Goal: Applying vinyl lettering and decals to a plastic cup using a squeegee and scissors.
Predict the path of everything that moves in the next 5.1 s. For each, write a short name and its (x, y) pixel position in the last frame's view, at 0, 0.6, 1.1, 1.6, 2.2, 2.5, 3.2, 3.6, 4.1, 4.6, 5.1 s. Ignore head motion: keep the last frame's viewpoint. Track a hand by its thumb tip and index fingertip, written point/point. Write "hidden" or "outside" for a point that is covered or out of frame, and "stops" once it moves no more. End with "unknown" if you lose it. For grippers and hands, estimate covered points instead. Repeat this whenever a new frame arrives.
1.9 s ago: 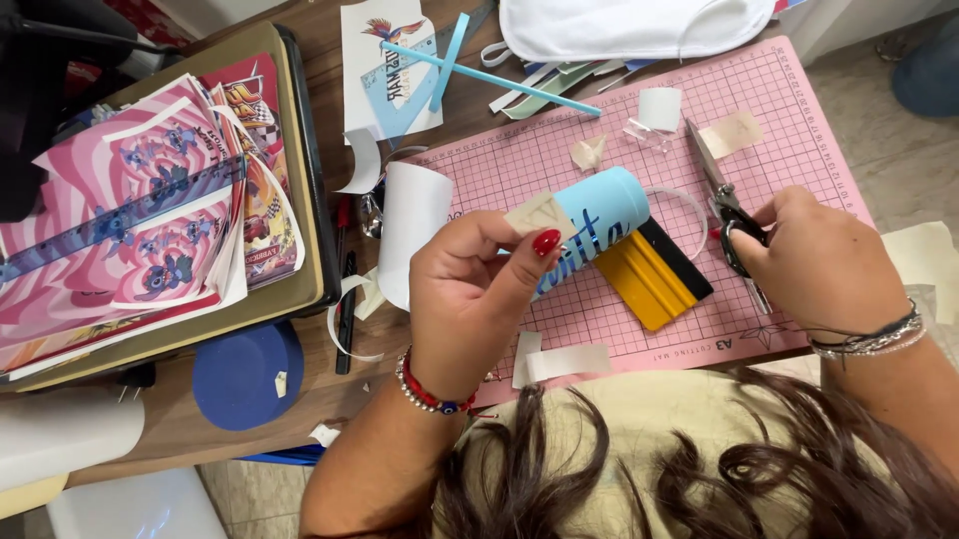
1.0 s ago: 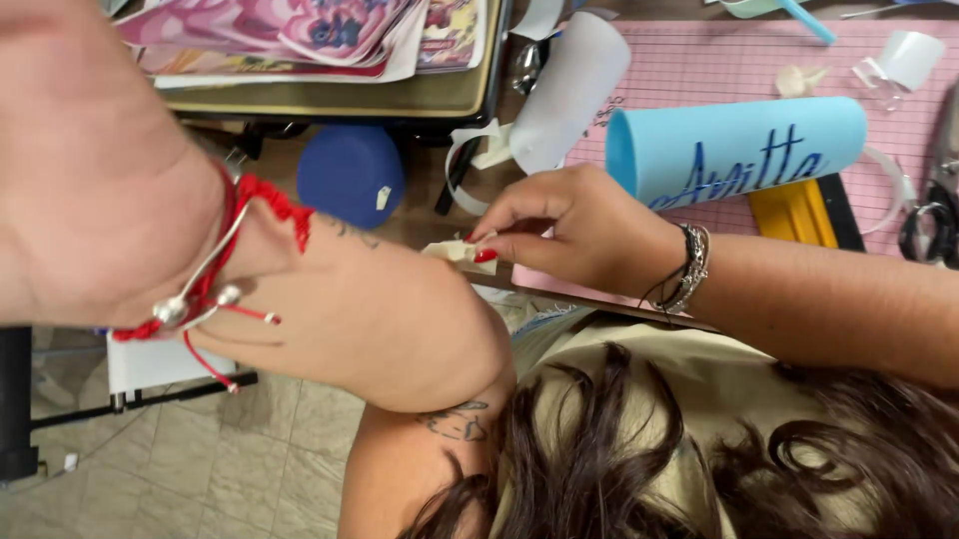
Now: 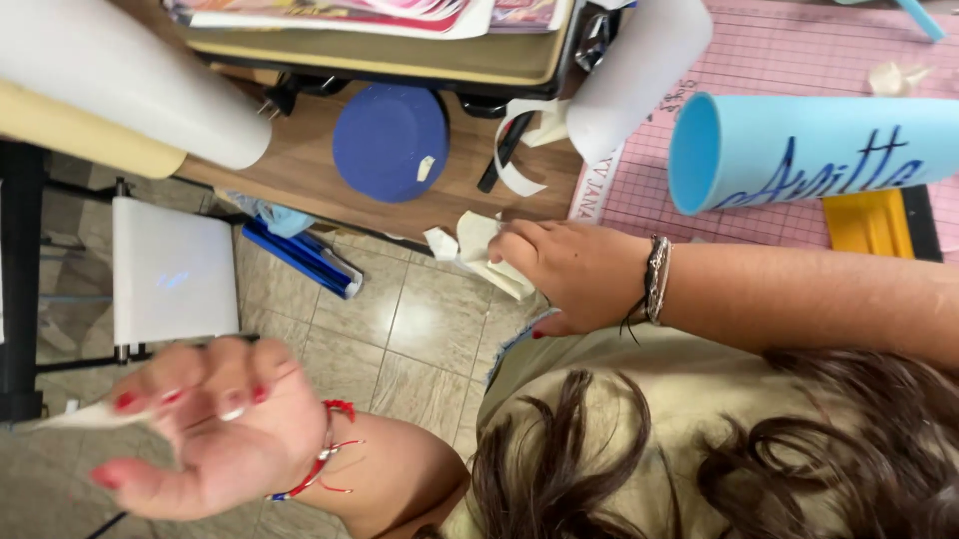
light blue lettered plastic cup: (824, 153) (824, 153) (824, 153) (803, 164) (800, 158) (815, 161) (830, 164) (836, 162) (835, 163) (839, 162) (839, 155)
small transfer tape piece with XV letters: (82, 416) (837, 218) outside outside (875, 181) (888, 170) (880, 169) (879, 167) (872, 170) (879, 168) (882, 168)
crumpled masking tape scrap: (491, 253) (545, 264) (545, 264) (545, 264) (545, 264) (545, 264) hidden hidden hidden hidden hidden
left hand: (110, 475)/(125, 415) (789, 270)/(823, 238) (953, 232)/outside (752, 219)/(836, 88) (760, 216)/(850, 82) (777, 213)/(872, 83) (792, 212)/(878, 110) (791, 209)/(877, 115) (796, 208)/(879, 120) (798, 206)/(881, 125) (787, 209)/(887, 136)
right hand: (547, 335)/(500, 256) (874, 257)/(867, 224) outside outside (894, 206)/outside (892, 197)/outside (888, 190)/outside (888, 186)/(957, 213) stops

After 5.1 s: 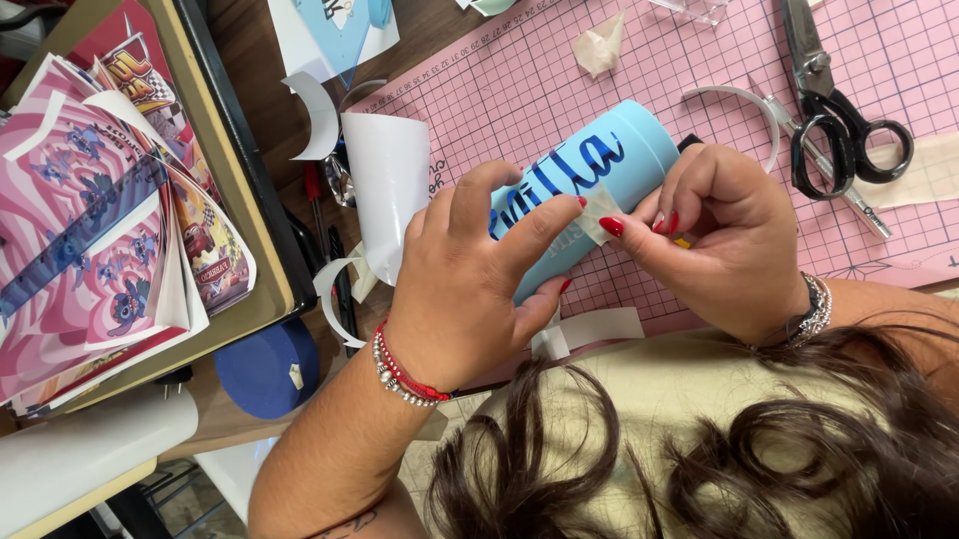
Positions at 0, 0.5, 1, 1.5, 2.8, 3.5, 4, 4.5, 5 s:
light blue lettered plastic cup: (572, 195) (575, 193) (572, 193) (570, 191) (557, 207) (552, 228) (555, 228) stops
yellow squeegee with black felt edge: (680, 241) (680, 241) (680, 241) (680, 241) (705, 124) (616, 150) (611, 157) (609, 153) (617, 158)
left hand: (557, 282)/(569, 200) (557, 283)/(572, 208) (561, 279)/(575, 206) (558, 277)/(561, 206) (572, 276)/(518, 172) (577, 274)/(520, 166) (582, 280)/(521, 173) (577, 273)/(521, 172) (579, 279)/(528, 167)
right hand: (613, 223)/(685, 229) (614, 222)/(687, 231) (612, 224)/(676, 232) (618, 232)/(659, 206) (725, 169)/(749, 83) (618, 199)/(655, 96) (613, 203)/(646, 107) (615, 203)/(648, 104) (625, 207)/(666, 124)

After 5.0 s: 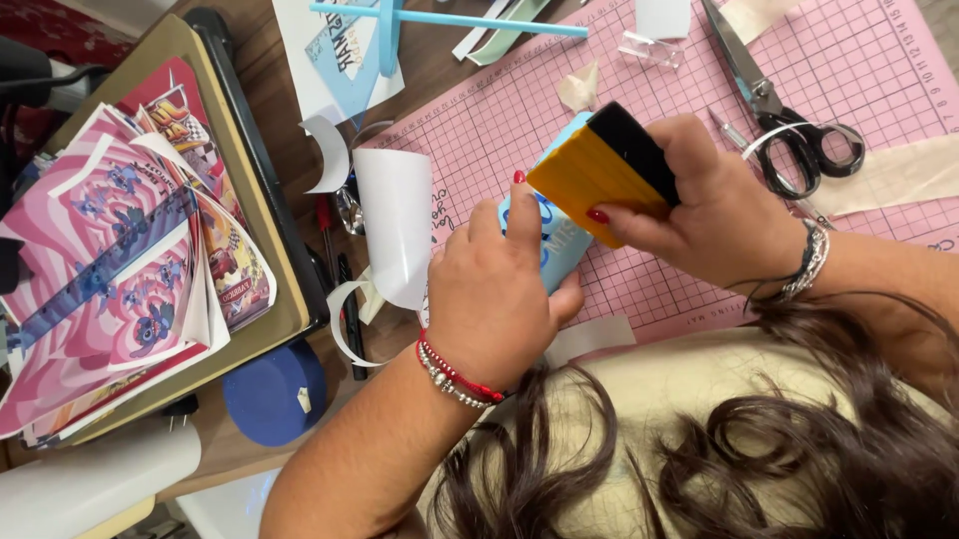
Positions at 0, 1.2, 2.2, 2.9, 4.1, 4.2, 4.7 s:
light blue lettered plastic cup: (554, 237) (561, 213) (537, 248) (540, 249) (529, 250) (529, 253) (519, 278)
yellow squeegee with black felt edge: (601, 174) (679, 102) (650, 194) stops
small transfer tape piece with XV letters: hidden (588, 221) (557, 253) (561, 243) (604, 164) (600, 158) (580, 179)
left hand: (574, 286)/(524, 186) (573, 288)/(526, 189) (538, 313)/(524, 212) (537, 314)/(524, 212) (515, 319)/(522, 217) (515, 322)/(515, 213) (546, 369)/(487, 277)
right hand: (611, 219)/(642, 145) (671, 148)/(732, 58) (562, 282)/(570, 258) (569, 241)/(583, 218) (616, 169)/(612, 136) (618, 163)/(626, 148) outside/(822, 38)

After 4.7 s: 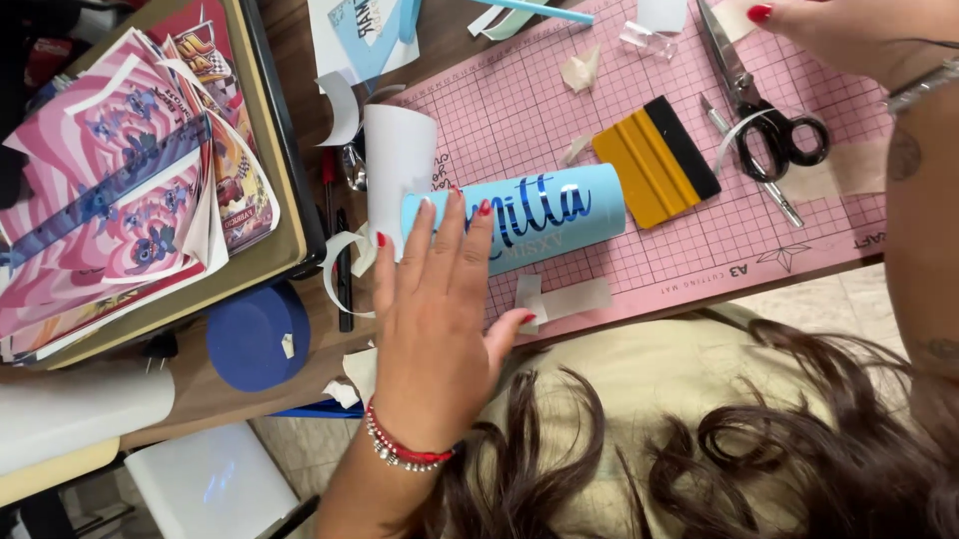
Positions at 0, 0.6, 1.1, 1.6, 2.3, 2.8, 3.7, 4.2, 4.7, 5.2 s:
light blue lettered plastic cup: (512, 219) (513, 225) (512, 205) (515, 201) (517, 198) (516, 199) (517, 197) (517, 196) (517, 196) (512, 203)
transfer tape piece with NA letters: (740, 16) (723, 56) (591, 204) (593, 211) (591, 212) (589, 209) (590, 210) (590, 210) (589, 212) (652, 170)
left hand: (529, 314)/(484, 208) (532, 261)/(501, 204) (547, 246)/(507, 175) (565, 237)/(510, 168) (557, 231)/(513, 165) (557, 230)/(515, 165) (556, 230)/(521, 170) (554, 227)/(523, 169) (555, 222)/(523, 170) (571, 259)/(497, 162)
right hand: (757, 9)/(802, 53) (742, 56)/(748, 65) (613, 215)/(635, 167) (616, 224)/(655, 187) (615, 227)/(658, 188) (611, 222)/(659, 188) (613, 220)/(674, 186) (612, 218)/(668, 189) (613, 219)/(666, 192) (666, 184)/(733, 148)

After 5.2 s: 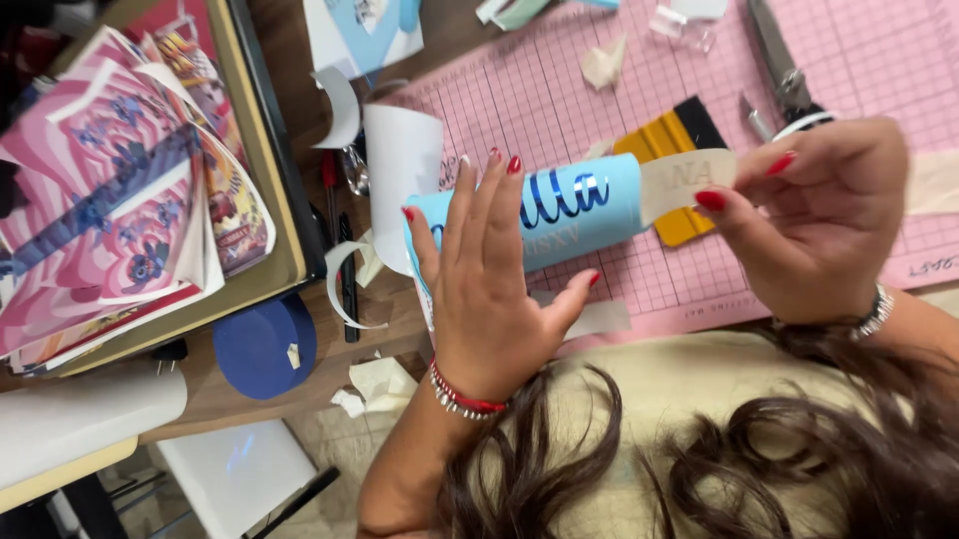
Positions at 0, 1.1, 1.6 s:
light blue lettered plastic cup: (527, 217) (518, 231) (508, 213)
transfer tape piece with NA letters: (686, 181) (706, 111) (717, 147)
left hand: (591, 275)/(512, 176) (496, 288)/(410, 246) (492, 277)/(403, 248)
right hand: (703, 199)/(785, 162) (764, 79)/(757, 82) (765, 172)/(766, 182)

